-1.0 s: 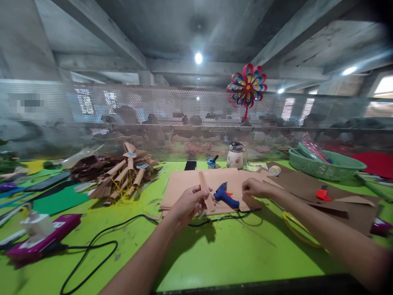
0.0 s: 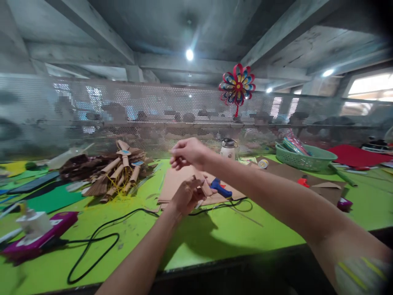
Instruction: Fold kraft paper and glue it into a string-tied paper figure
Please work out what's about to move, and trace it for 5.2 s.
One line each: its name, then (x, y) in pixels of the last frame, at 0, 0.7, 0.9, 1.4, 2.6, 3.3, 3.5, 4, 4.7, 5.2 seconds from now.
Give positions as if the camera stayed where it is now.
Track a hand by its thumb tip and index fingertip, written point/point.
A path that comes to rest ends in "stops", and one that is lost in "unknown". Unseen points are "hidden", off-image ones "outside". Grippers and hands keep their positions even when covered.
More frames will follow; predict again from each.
folded kraft paper strip: (204, 186) (200, 182) (204, 184) (207, 186) (203, 184) (210, 188) (210, 189) (214, 181) (218, 177) (218, 179)
yellow string: (167, 159) (202, 168) (208, 194) (208, 195) (204, 191) (210, 201) (211, 204) (214, 207) (213, 208) (210, 195)
left hand: (206, 179)/(207, 179) (204, 180)/(204, 179) (207, 181)/(207, 180) (211, 184)/(213, 184) (207, 182)/(208, 180) (212, 189)/(217, 187) (210, 186)/(216, 189) (215, 184)/(221, 190) (219, 199)/(220, 206) (205, 180)/(209, 179)
right hand: (170, 154)/(173, 155) (202, 141)/(204, 141) (205, 141)/(208, 140) (200, 143)/(201, 142) (210, 170)/(213, 177) (205, 180)/(207, 187) (205, 181)/(208, 187) (211, 173)/(210, 177) (218, 168)/(216, 167) (216, 171)/(215, 171)

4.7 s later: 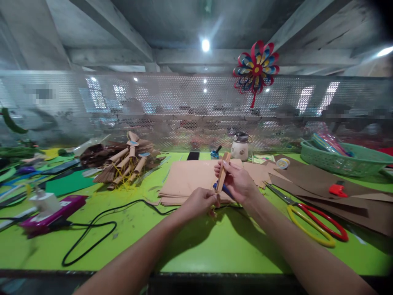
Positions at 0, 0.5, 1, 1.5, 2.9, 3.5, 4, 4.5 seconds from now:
folded kraft paper strip: (222, 174) (222, 176) (217, 184) (215, 190) (217, 189) (214, 186) (196, 174) (192, 173)
yellow string: (214, 209) (211, 194) (213, 211) (210, 216) (209, 212) (202, 207) (196, 203) (191, 203)
left hand: (222, 199)/(223, 207) (207, 177)/(211, 175) (222, 185)/(225, 192) (220, 189)/(224, 195) (219, 188)/(223, 194) (216, 185)/(219, 192) (199, 172)/(204, 174) (195, 171)/(199, 173)
right hand: (223, 163)/(220, 162) (220, 166)/(219, 167) (213, 175)/(211, 177) (217, 171)/(221, 183) (220, 169)/(222, 183) (218, 168)/(219, 183) (226, 161)/(222, 177) (219, 170)/(220, 181)

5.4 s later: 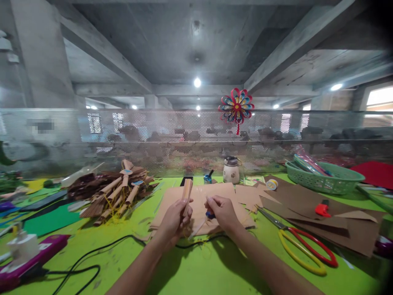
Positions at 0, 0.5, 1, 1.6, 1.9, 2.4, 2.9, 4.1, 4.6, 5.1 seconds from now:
folded kraft paper strip: (185, 202) (183, 203) (177, 197) (175, 195) (179, 197) (163, 192) (187, 204) (192, 207) (193, 206) (195, 207)
blue hot glue gun: (210, 213) (210, 213) (214, 211) (219, 194) (253, 176) (265, 179) (220, 192) (221, 194) stops
left hand: (188, 199)/(192, 201) (185, 199)/(189, 199) (178, 195)/(182, 193) (178, 195)/(182, 193) (180, 196)/(185, 196) (169, 192)/(172, 191) (190, 202)/(193, 206) (194, 207)/(198, 211) (196, 207)/(199, 213) (198, 207)/(200, 213)
right hand: (208, 197)/(206, 208) (223, 184)/(221, 191) (220, 218)/(222, 214) (228, 199)/(230, 196) (257, 178)/(258, 176) (261, 175)/(263, 176) (228, 192)/(222, 201) (226, 193)/(223, 203) stops

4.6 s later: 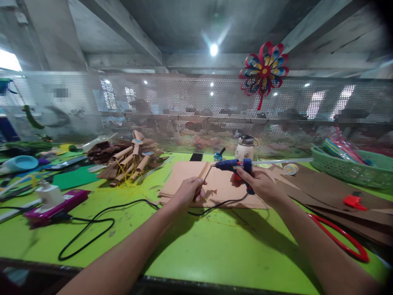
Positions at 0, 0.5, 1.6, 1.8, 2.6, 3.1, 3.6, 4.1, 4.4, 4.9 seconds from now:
right hand: (238, 170)/(234, 181) (238, 169)/(236, 180) (238, 170)/(237, 182) (238, 170)/(238, 184) (236, 170)/(240, 187) (236, 169)/(243, 186) (236, 170)/(244, 186) (238, 168)/(243, 185) (235, 171)/(243, 187) (235, 170)/(239, 186)

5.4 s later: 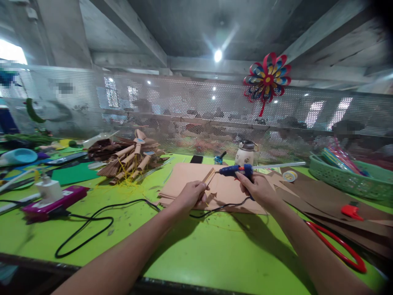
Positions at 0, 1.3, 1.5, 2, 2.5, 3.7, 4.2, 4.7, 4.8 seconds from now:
right hand: (238, 175)/(244, 192) (241, 172)/(244, 189) (241, 172)/(243, 189) (240, 172)/(241, 189) (238, 174)/(241, 191) (235, 177)/(236, 193) (235, 177)/(237, 193) (235, 177)/(242, 195) (236, 177)/(243, 194)

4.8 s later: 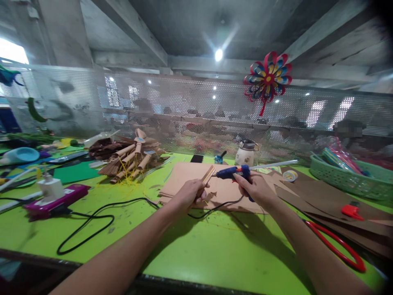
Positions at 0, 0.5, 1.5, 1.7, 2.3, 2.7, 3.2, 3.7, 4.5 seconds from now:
folded kraft paper strip: (204, 180) (204, 181) (204, 182) (204, 182) (207, 183) (204, 178) (190, 173) (192, 173) (218, 185)
blue hot glue gun: (237, 173) (238, 171) (236, 173) (234, 176) (245, 169) (244, 169) (225, 167) (215, 167) (213, 166)
left hand: (206, 186)/(210, 187) (206, 186)/(210, 188) (204, 183)/(210, 186) (204, 183)/(210, 186) (206, 184)/(212, 187) (203, 181)/(209, 184) (193, 174)/(197, 174) (195, 176)/(199, 176) (213, 192)/(219, 197)
right hand: (235, 176)/(242, 193) (238, 173)/(239, 191) (236, 175)/(235, 189) (233, 177)/(232, 191) (243, 169)/(239, 179) (240, 172)/(239, 181) (227, 175)/(228, 171) (222, 175)/(221, 167) (226, 166)/(219, 170)

